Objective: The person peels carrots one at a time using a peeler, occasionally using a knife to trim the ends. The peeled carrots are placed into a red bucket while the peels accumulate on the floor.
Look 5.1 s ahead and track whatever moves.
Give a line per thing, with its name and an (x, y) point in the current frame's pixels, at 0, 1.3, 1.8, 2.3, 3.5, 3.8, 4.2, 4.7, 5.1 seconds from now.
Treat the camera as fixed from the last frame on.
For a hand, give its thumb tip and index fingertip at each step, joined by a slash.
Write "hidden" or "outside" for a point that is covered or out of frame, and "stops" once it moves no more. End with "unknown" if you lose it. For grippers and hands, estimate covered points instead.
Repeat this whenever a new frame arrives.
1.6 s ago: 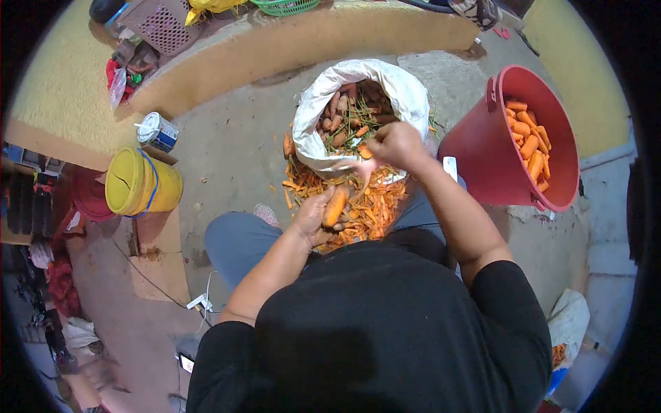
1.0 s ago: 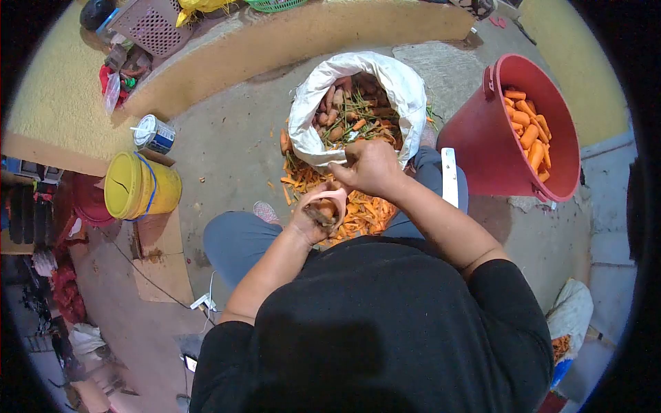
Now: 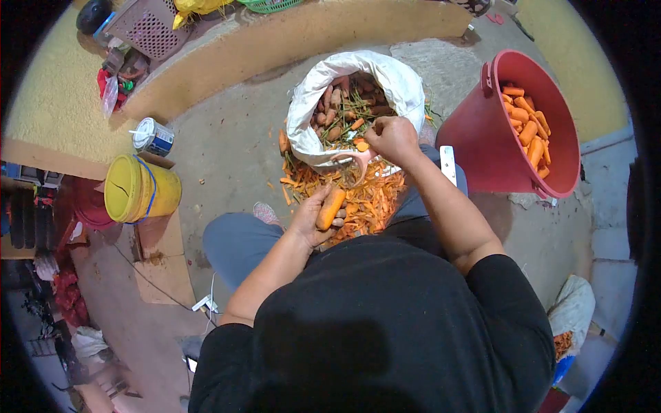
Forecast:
pink Y-shaped peeler: (357, 160) (336, 200) (338, 201) (349, 183) (341, 192) (355, 169) (340, 192) (354, 167) (355, 165)
right hand: (367, 131)/(375, 134) (339, 166)/(347, 161) (338, 167)/(347, 164) (354, 157)/(364, 157) (343, 162)/(352, 160) (361, 146)/(371, 148) (341, 161)/(352, 160) (363, 144)/(374, 148) (363, 144)/(373, 148)

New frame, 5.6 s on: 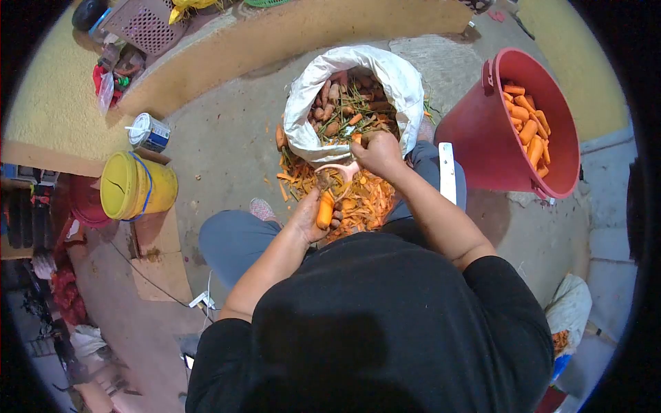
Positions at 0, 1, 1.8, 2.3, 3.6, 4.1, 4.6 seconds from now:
small carrot: (325, 210) (332, 196) (345, 189) (357, 189) (332, 192) (324, 195) (325, 198)
pink Y-shaped peeler: (346, 171) (357, 143) (341, 173) hidden hidden (336, 219) (339, 223)
large knife with black handle: (447, 174) (447, 174) (448, 189) (362, 147) (321, 171) (324, 172) (311, 170)
left hand: (324, 184)/(338, 194) (341, 208)/(342, 190) (357, 199)/(357, 184) (371, 203)/(366, 192) (329, 199)/(324, 195) (340, 196)/(337, 203) (321, 175)/(339, 185)
right hand: (356, 146)/(366, 148) (370, 134)/(378, 148) (452, 216)/(462, 198) (368, 206)/(387, 162) (331, 199)/(350, 193) (334, 193)/(350, 190) (326, 216)/(345, 179)

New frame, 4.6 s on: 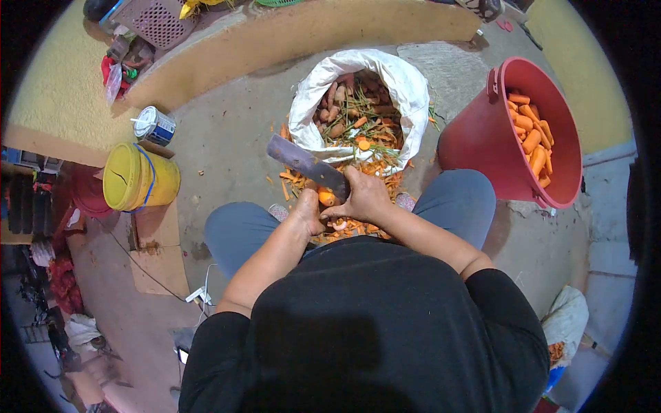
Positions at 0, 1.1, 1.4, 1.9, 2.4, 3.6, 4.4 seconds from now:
small carrot: (326, 197) (312, 192) (309, 190) (408, 118) hidden hidden hidden
pink Y-shaped peeler: (339, 223) (338, 220) (320, 216) (316, 194) (314, 186) hidden (322, 148)
large knife with black handle: (313, 168) (311, 179) (331, 161) (416, 113) (373, 126) (362, 163) (469, 182)
thick carrot: (337, 131) (337, 131) (337, 131) (337, 131) (337, 131) (322, 183) (333, 175)
left hand: (324, 175)/(340, 185) (320, 182)/(337, 189) (322, 185)/(324, 192) (329, 187)/(330, 203) (330, 187)/(325, 200) (302, 146)/(317, 156) (321, 158)/(332, 154)
right hand: (326, 214)/(347, 179) (328, 206)/(346, 191) (334, 200)/(347, 172) (410, 133)/(413, 130) (367, 133)/(371, 134) (397, 185)/(387, 168) (470, 207)/(479, 207)

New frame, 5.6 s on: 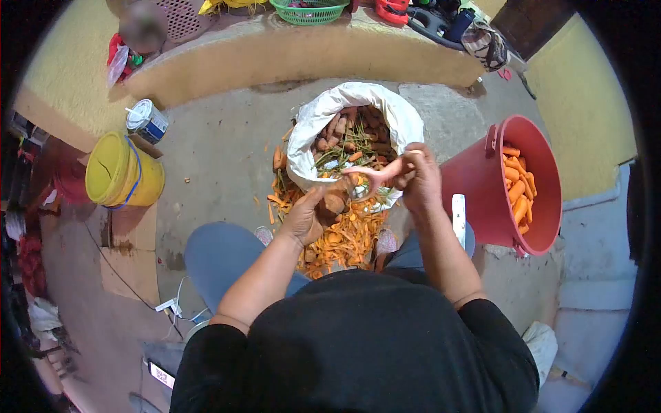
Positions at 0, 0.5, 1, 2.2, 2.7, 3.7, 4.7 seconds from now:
pink Y-shaped peeler: (376, 178) (344, 203) (358, 192) (347, 213) (347, 215) (376, 179) (351, 217)
thick carrot: (332, 204) (334, 222) (336, 220) (336, 229) stops
left hand: (324, 194)/(335, 185) (325, 192)/(345, 195) (326, 197)/(346, 201) (330, 203)/(348, 204) (330, 209)/(346, 210) stops
right hand: (407, 154)/(408, 150) (347, 161)/(362, 170) (363, 152)/(372, 162) (352, 177)/(361, 178) (357, 175)/(362, 174) (392, 152)/(397, 158) (360, 177)/(367, 180)

